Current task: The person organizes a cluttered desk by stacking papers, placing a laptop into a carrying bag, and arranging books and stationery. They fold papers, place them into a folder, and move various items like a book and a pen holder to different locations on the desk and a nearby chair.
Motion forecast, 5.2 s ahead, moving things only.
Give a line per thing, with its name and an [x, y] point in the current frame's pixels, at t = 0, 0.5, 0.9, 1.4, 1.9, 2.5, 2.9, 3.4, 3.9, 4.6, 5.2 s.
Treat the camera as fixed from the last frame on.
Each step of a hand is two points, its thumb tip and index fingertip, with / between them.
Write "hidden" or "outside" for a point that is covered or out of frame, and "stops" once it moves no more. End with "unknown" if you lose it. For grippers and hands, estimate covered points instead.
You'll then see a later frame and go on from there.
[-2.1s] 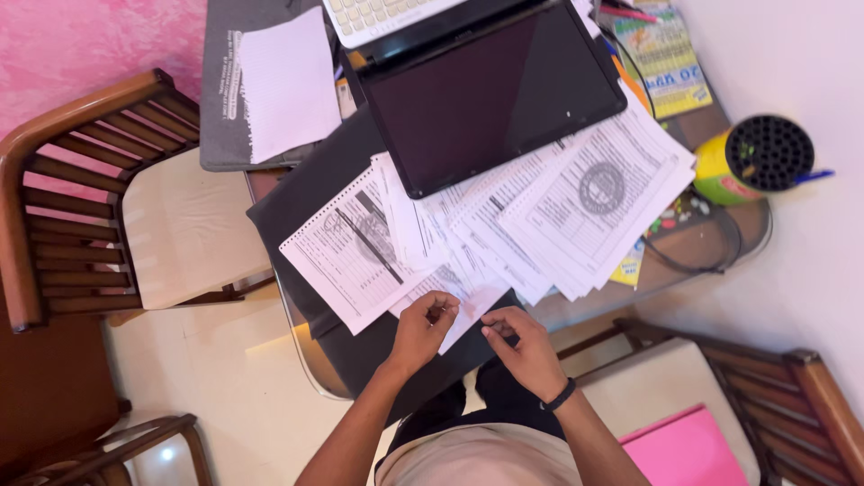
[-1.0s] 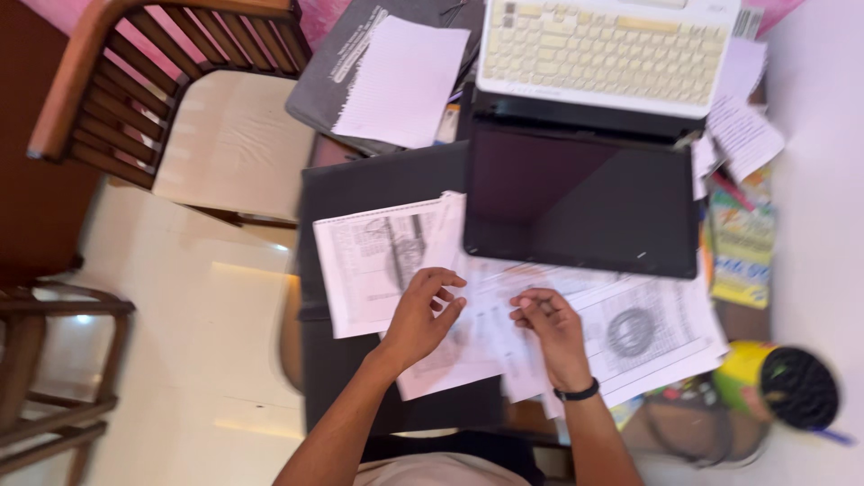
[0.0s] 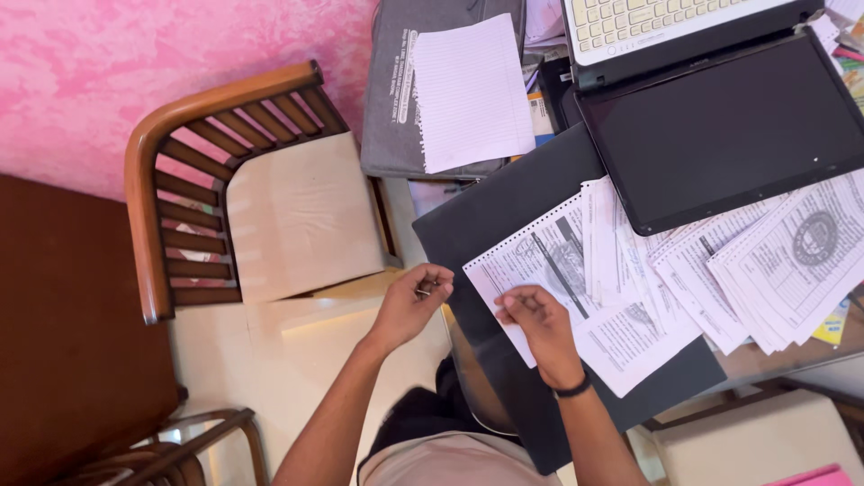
white lined paper sheet: [473, 93] [473, 93] [486, 98] [440, 144] [620, 370] [615, 388] [611, 363] [617, 328] stops
white Sony VAIO laptop: [702, 81] [702, 81] [702, 81] [702, 81] [702, 81] [702, 81] [702, 81] [702, 81] [670, 125] [712, 117] [689, 89]
purple pen: hidden [530, 62] [530, 62] [530, 62] [530, 62] [530, 62] [530, 62] [543, 102] hidden hidden hidden
left hand: [449, 287]/[450, 278] [429, 164]/[428, 154] [444, 103]/[436, 74] [408, 142]/[407, 138] [545, 329]/[559, 313] [588, 338]/[602, 329] [562, 310]/[580, 295] [512, 146]/[513, 133] [515, 37]/[518, 28] [574, 48]/[585, 23] [550, 31]/outside
right hand: [511, 300]/[505, 298] [471, 212]/[482, 190] [471, 182]/[502, 157] [463, 201]/[501, 182] [524, 384]/[550, 356] [580, 441]/[627, 453] [564, 407]/[590, 409] [613, 306]/[636, 303] [645, 278]/[676, 290] [723, 175]/[773, 180] [570, 23]/outside

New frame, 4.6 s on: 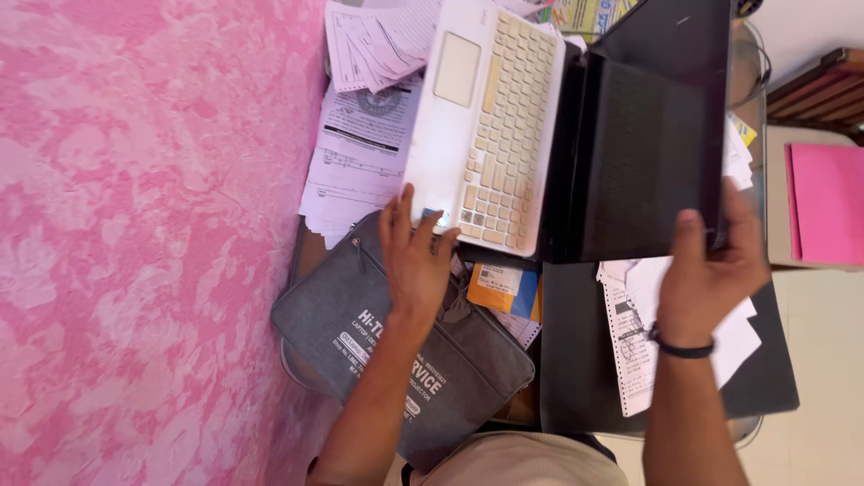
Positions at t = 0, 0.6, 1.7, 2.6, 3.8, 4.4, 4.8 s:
white Sony VAIO laptop: [567, 142] [514, 133] [552, 162] [563, 184] [634, 278] [622, 279] [603, 267]
gray Hi-Tech Service laptop bag: [402, 344] [402, 344] [402, 344] [402, 344] [374, 322] [375, 343] [374, 371]
left hand: [454, 233]/[438, 214] [430, 249]/[401, 203] [484, 220]/[456, 217] [464, 286]/[452, 258] [417, 288]/[414, 287] [408, 317]/[403, 311] [390, 354]/[386, 351]
right hand: [687, 212]/[721, 184] [444, 240]/[441, 203] [625, 173]/[636, 168] [657, 202]/[650, 171] [677, 289]/[669, 266] [667, 285]/[657, 261] [666, 279]/[639, 246]

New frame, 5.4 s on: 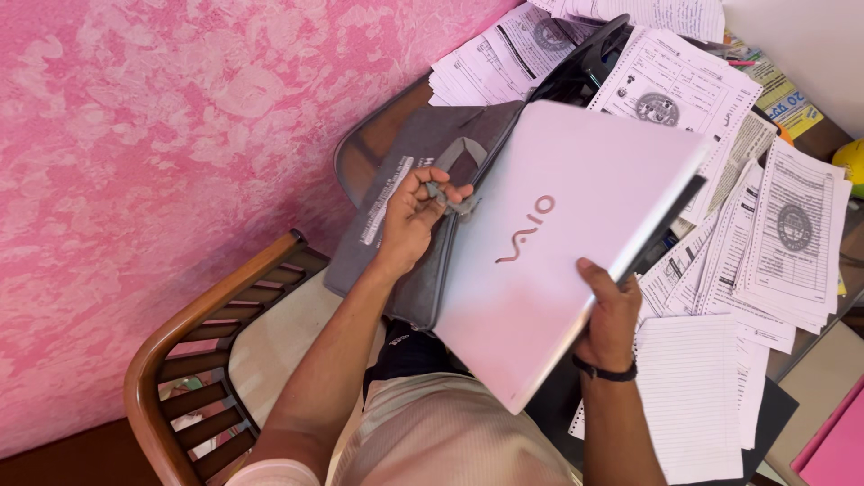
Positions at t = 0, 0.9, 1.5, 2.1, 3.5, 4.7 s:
white Sony VAIO laptop: [560, 246] [539, 262] [529, 244] [530, 226] [498, 206] [422, 174]
gray Hi-Tech Service laptop bag: [409, 209] [392, 216] [405, 201] [391, 189] [395, 168] [421, 181]
left hand: [442, 198]/[446, 180] [440, 174]/[439, 161] [457, 195]/[460, 184] [456, 176]/[446, 138] [439, 171]/[444, 162] [379, 161]/[372, 173]
right hand: [583, 265]/[590, 249] [584, 265]/[572, 250] [558, 250]/[561, 230] [558, 233]/[565, 216] [510, 224]/[519, 205] [413, 183]/[441, 180]

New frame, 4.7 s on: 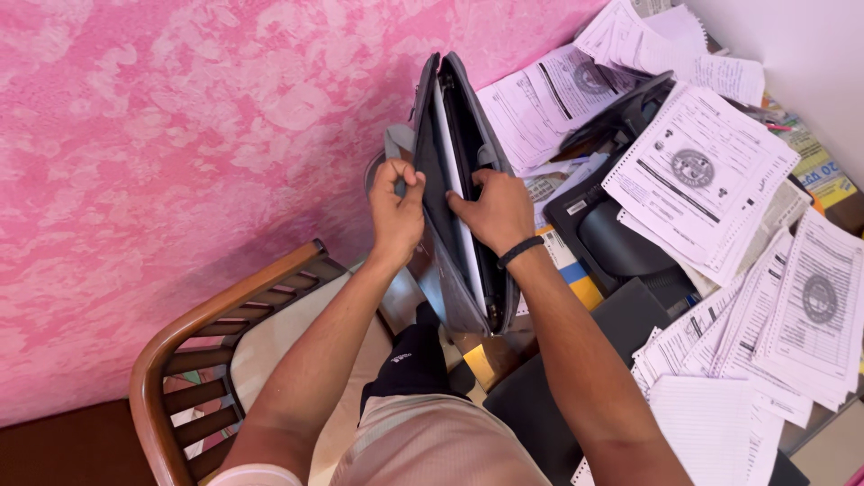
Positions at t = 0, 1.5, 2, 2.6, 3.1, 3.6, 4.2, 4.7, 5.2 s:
white Sony VAIO laptop: [459, 189] [419, 195] [439, 195] [450, 167] [454, 168] hidden hidden hidden hidden
gray Hi-Tech Service laptop bag: [459, 196] [425, 203] [446, 208] [456, 184] [463, 195] [463, 207] [459, 202] [455, 234] [449, 235]
left hand: [419, 171]/[411, 182] [438, 263]/[428, 228] [471, 286]/[466, 262] [473, 328]/[480, 309] [484, 324]/[488, 310] [468, 166]/[466, 156] [453, 86]/[453, 80] [458, 103]/[455, 115] [467, 95]/[470, 112]
right hand: [449, 196]/[476, 197] [444, 375]/[470, 359] [472, 360]/[477, 361] [480, 303]/[485, 307] [478, 334]/[501, 319] [484, 305]/[507, 295] [463, 186]/[488, 177] [481, 228]/[497, 231] [476, 234]/[494, 229]

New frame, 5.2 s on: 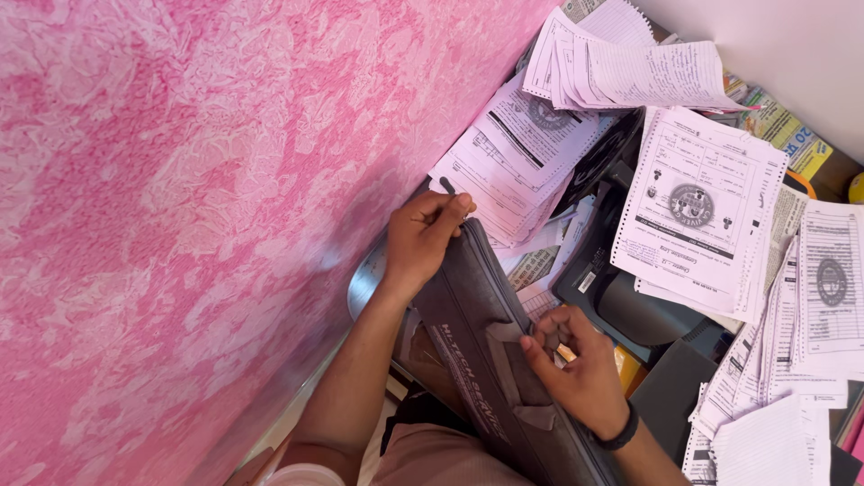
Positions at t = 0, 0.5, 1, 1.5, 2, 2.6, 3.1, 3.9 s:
gray Hi-Tech Service laptop bag: [502, 362] [501, 361] [518, 362] [473, 351] [453, 353] [411, 355] [397, 369] [415, 338]
left hand: [464, 203]/[469, 211] [454, 212]/[463, 224] [431, 240]/[431, 244] [358, 261]/[361, 273] [357, 291]/[340, 286] [401, 414]/[378, 401] [373, 425]/[339, 413] [392, 390]/[366, 387]
right hand: [524, 343]/[540, 331] [466, 250]/[484, 243] [498, 260]/[496, 240] [513, 318]/[523, 289] [524, 335]/[541, 313] [506, 356]/[523, 339] [494, 382]/[500, 344] [490, 333]/[506, 310]

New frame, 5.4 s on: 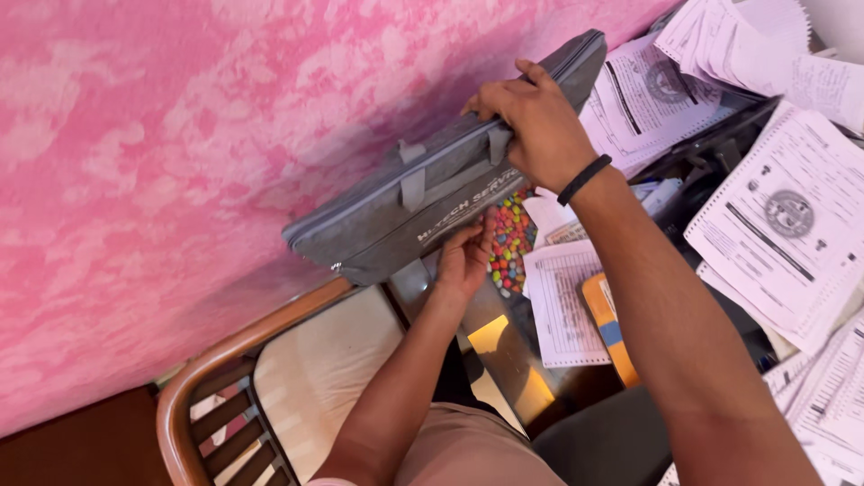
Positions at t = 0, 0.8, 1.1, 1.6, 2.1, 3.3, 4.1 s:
gray Hi-Tech Service laptop bag: [439, 175] [393, 180] [395, 166] stops
left hand: [477, 228]/[476, 212] [491, 227]/[493, 216] [500, 323]/[503, 318] [583, 409]/[587, 407] [609, 482]/[611, 479] outside [808, 476]/[798, 444]
right hand: [515, 136]/[491, 117] [506, 157]/[501, 126] [589, 378]/[597, 369] outside outside outside outside

